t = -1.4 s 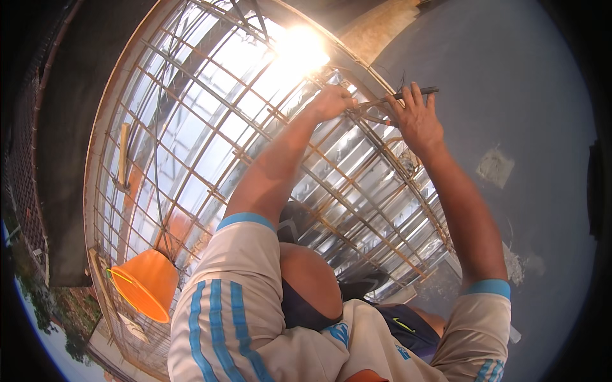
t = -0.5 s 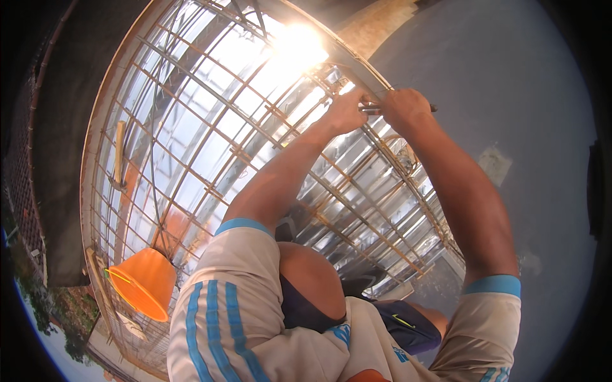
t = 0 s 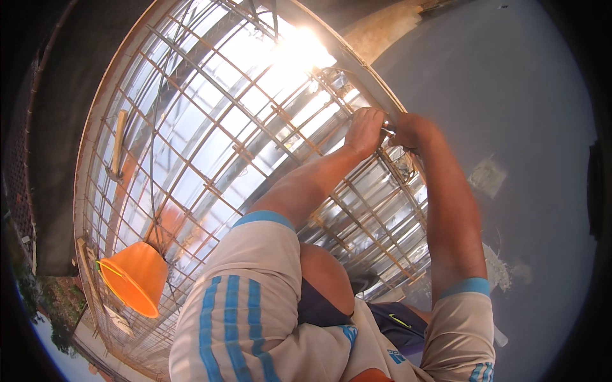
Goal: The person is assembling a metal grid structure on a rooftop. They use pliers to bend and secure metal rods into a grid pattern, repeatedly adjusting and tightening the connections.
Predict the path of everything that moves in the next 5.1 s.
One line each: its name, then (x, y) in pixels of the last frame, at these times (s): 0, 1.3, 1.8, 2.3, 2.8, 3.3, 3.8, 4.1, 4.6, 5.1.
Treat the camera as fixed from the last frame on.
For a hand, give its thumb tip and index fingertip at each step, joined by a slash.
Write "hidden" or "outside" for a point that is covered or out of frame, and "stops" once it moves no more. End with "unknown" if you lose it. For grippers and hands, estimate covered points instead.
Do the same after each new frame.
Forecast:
metal pliers with dark handles: (387, 131) (393, 109) (395, 112) (393, 124) (391, 115) (396, 124) (395, 136) (393, 128) (394, 148) (388, 149)
left hand: (383, 131)/(383, 117) (388, 120)/(391, 104) (395, 122)/(391, 109) (396, 131)/(393, 108) (393, 124)/(391, 101) (397, 130)/(394, 112) (393, 140)/(397, 120) (395, 135)/(399, 116) (382, 141)/(391, 134) (365, 141)/(362, 115)
right hand: (392, 143)/(401, 139) (413, 104)/(417, 100) (414, 103)/(414, 93) (418, 138)/(423, 139) (416, 121)/(414, 111) (408, 130)/(415, 118) (406, 154)/(415, 160) (408, 138)/(413, 129) (400, 159)/(411, 150) (397, 165)/(399, 171)

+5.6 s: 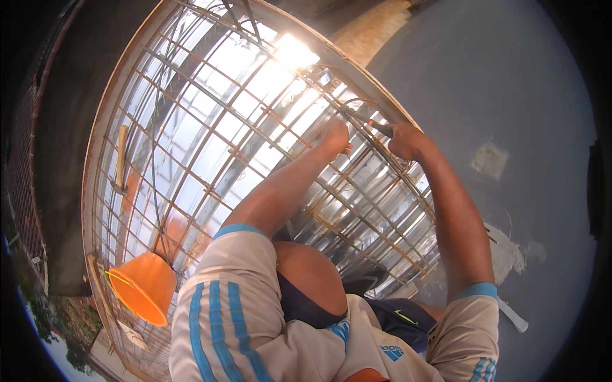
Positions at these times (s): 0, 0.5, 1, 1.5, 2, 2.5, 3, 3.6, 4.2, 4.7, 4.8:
metal pliers with dark handles: (376, 125) (372, 113) (374, 117) (378, 146) (357, 189) (362, 201) stops
thin tie wire: hidden hidden hidden hidden hidden (437, 153) (503, 207) (485, 162) (466, 162) (457, 165) (455, 163)
left hand: (346, 128)/(346, 128) (347, 126)/(349, 125) (354, 129)/(357, 131) (336, 133)/(337, 130) (323, 113)/(317, 117) (442, 149)/(432, 156) (504, 210)/(494, 211) (492, 161)/(486, 159) (480, 140)/(471, 140) (462, 150)/(455, 149) (455, 151)/(449, 150)
right hand: (395, 142)/(392, 137) (396, 126)/(394, 126) (399, 128)/(401, 126) (386, 168)/(385, 171) (362, 210)/(370, 204) (449, 159)/(438, 142) (512, 211)/(505, 197) (481, 177)/(474, 166) (471, 179)/(463, 169) (462, 182)/(456, 177) (459, 181)/(454, 177)

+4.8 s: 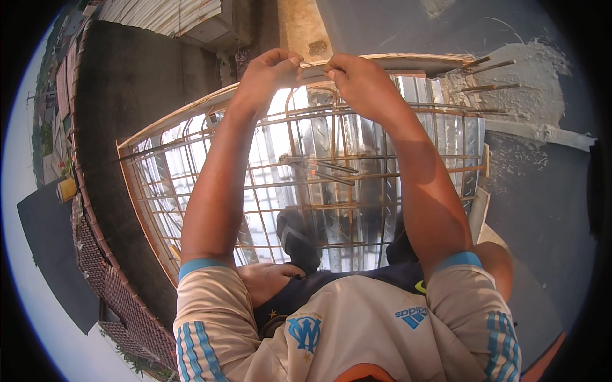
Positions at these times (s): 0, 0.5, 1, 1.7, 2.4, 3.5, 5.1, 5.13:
thin tie wire: (314, 64) (335, 102) (329, 118) (334, 117) stops
left hand: (297, 58)/(299, 61) (314, 125)/(315, 112) (309, 122)/(311, 119) (323, 115)/(323, 116) (327, 112)/(328, 107) (330, 113)/(330, 111) (332, 117)/(330, 119) (332, 117)/(331, 119)
right hand: (333, 72)/(335, 71) (368, 94)/(362, 86) (359, 131)/(353, 125) (345, 134)/(341, 128) (339, 125)/(337, 124) (340, 126)/(340, 132) (343, 127)/(346, 131) (343, 127)/(346, 131)

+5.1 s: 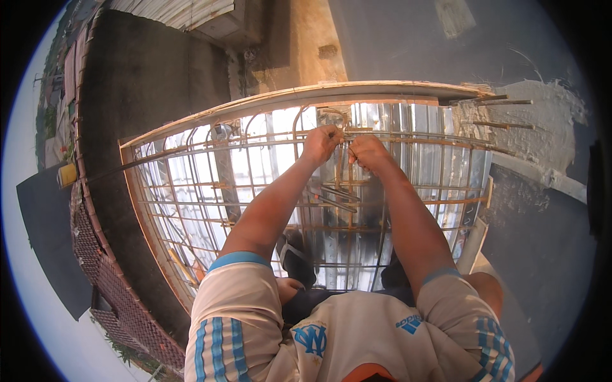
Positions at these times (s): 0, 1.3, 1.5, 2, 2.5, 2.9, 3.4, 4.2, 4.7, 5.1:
metal pliers with dark handles: (332, 195) (332, 195) (326, 194) (322, 188) (364, 141) (354, 121) (344, 118) (372, 139) (361, 132) (366, 144)
left hand: (341, 139)/(340, 141) (356, 142)/(349, 136) (359, 141)/(354, 137) (348, 119)/(345, 128) (352, 123)/(348, 125) (349, 127)/(347, 128) (351, 125)/(348, 129) (384, 146)/(377, 119) (384, 128)/(377, 122) (374, 147)/(377, 119)
right hand: (352, 152)/(354, 156) (348, 201)/(348, 183) (346, 199)/(348, 186) (348, 201)/(341, 190) (407, 134)/(393, 117) (384, 108)/(358, 94) (364, 98)/(358, 88) (396, 133)/(402, 129) (374, 121)/(370, 107) (395, 151)/(406, 153)

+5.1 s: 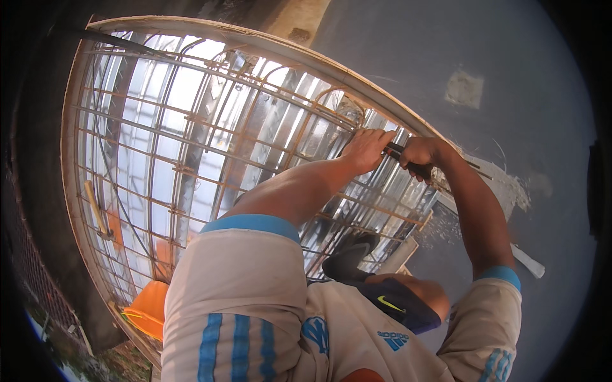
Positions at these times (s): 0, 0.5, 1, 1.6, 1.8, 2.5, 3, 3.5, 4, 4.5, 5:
metal pliers with dark handles: (392, 150) (394, 154) (389, 147) (398, 143) (393, 140) (398, 145) (396, 156) (380, 145) (374, 166) (383, 163) (380, 145)
left hand: (377, 151)/(393, 132) (391, 153)/(390, 139) (386, 151)/(389, 131) (393, 147)/(393, 136) (388, 148)/(394, 131) (395, 151)/(395, 137) (397, 156)/(389, 143) (355, 147)/(349, 135) (342, 131)/(341, 129) (352, 144)/(349, 143) (360, 153)/(357, 151)
right hand: (405, 164)/(410, 170) (403, 161)/(406, 163) (408, 159)/(415, 160) (412, 145)/(416, 138) (411, 151)/(416, 147) (410, 151)/(413, 146) (403, 162)/(411, 163) (404, 163)/(409, 168) (386, 185)/(377, 185) (396, 178)/(394, 180) (404, 163)/(406, 165)

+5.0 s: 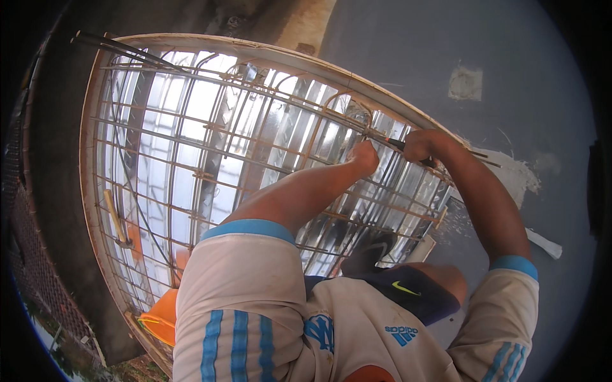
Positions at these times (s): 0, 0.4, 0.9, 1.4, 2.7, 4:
metal pliers with dark handles: (389, 142) (393, 147) (394, 148) (391, 152) (389, 146) (407, 206)
left hand: (372, 153)/(369, 152) (373, 156)/(369, 153) (372, 156)/(369, 152) (358, 145)/(359, 139) (386, 151)/(381, 135) (353, 175)/(342, 178)
right hand: (413, 157)/(415, 159) (414, 166)/(417, 170) (401, 170)/(416, 169) (392, 170)/(404, 182) (404, 166)/(407, 160) (416, 230)/(415, 231)

